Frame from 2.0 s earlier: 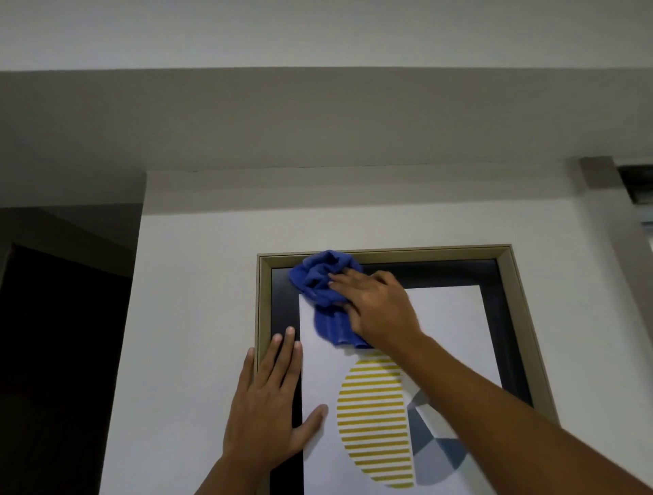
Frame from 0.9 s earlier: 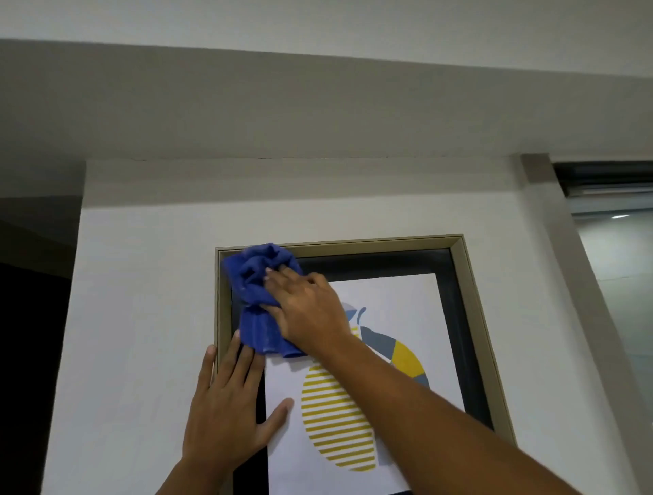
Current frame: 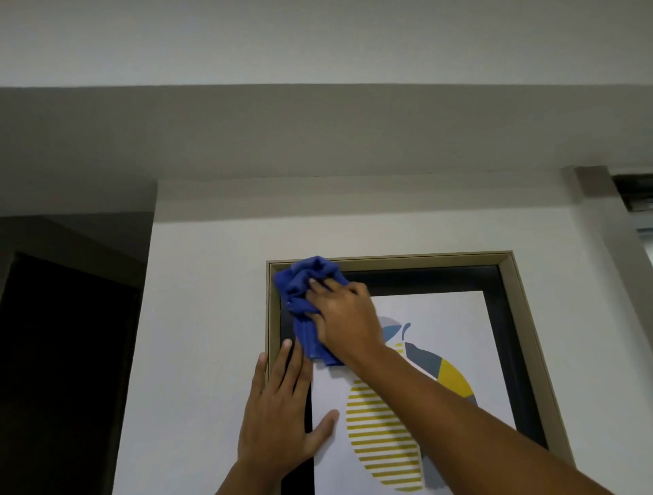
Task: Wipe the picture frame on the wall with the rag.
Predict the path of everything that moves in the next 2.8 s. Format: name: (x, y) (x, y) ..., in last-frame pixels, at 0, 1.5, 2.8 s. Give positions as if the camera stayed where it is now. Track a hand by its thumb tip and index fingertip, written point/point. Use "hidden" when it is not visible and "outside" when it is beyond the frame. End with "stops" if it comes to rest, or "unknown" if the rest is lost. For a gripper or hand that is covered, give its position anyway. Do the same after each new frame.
blue rag: (311, 306) (420, 298) hidden
right hand: (315, 309)/(310, 295) (389, 300)/(402, 278) unknown

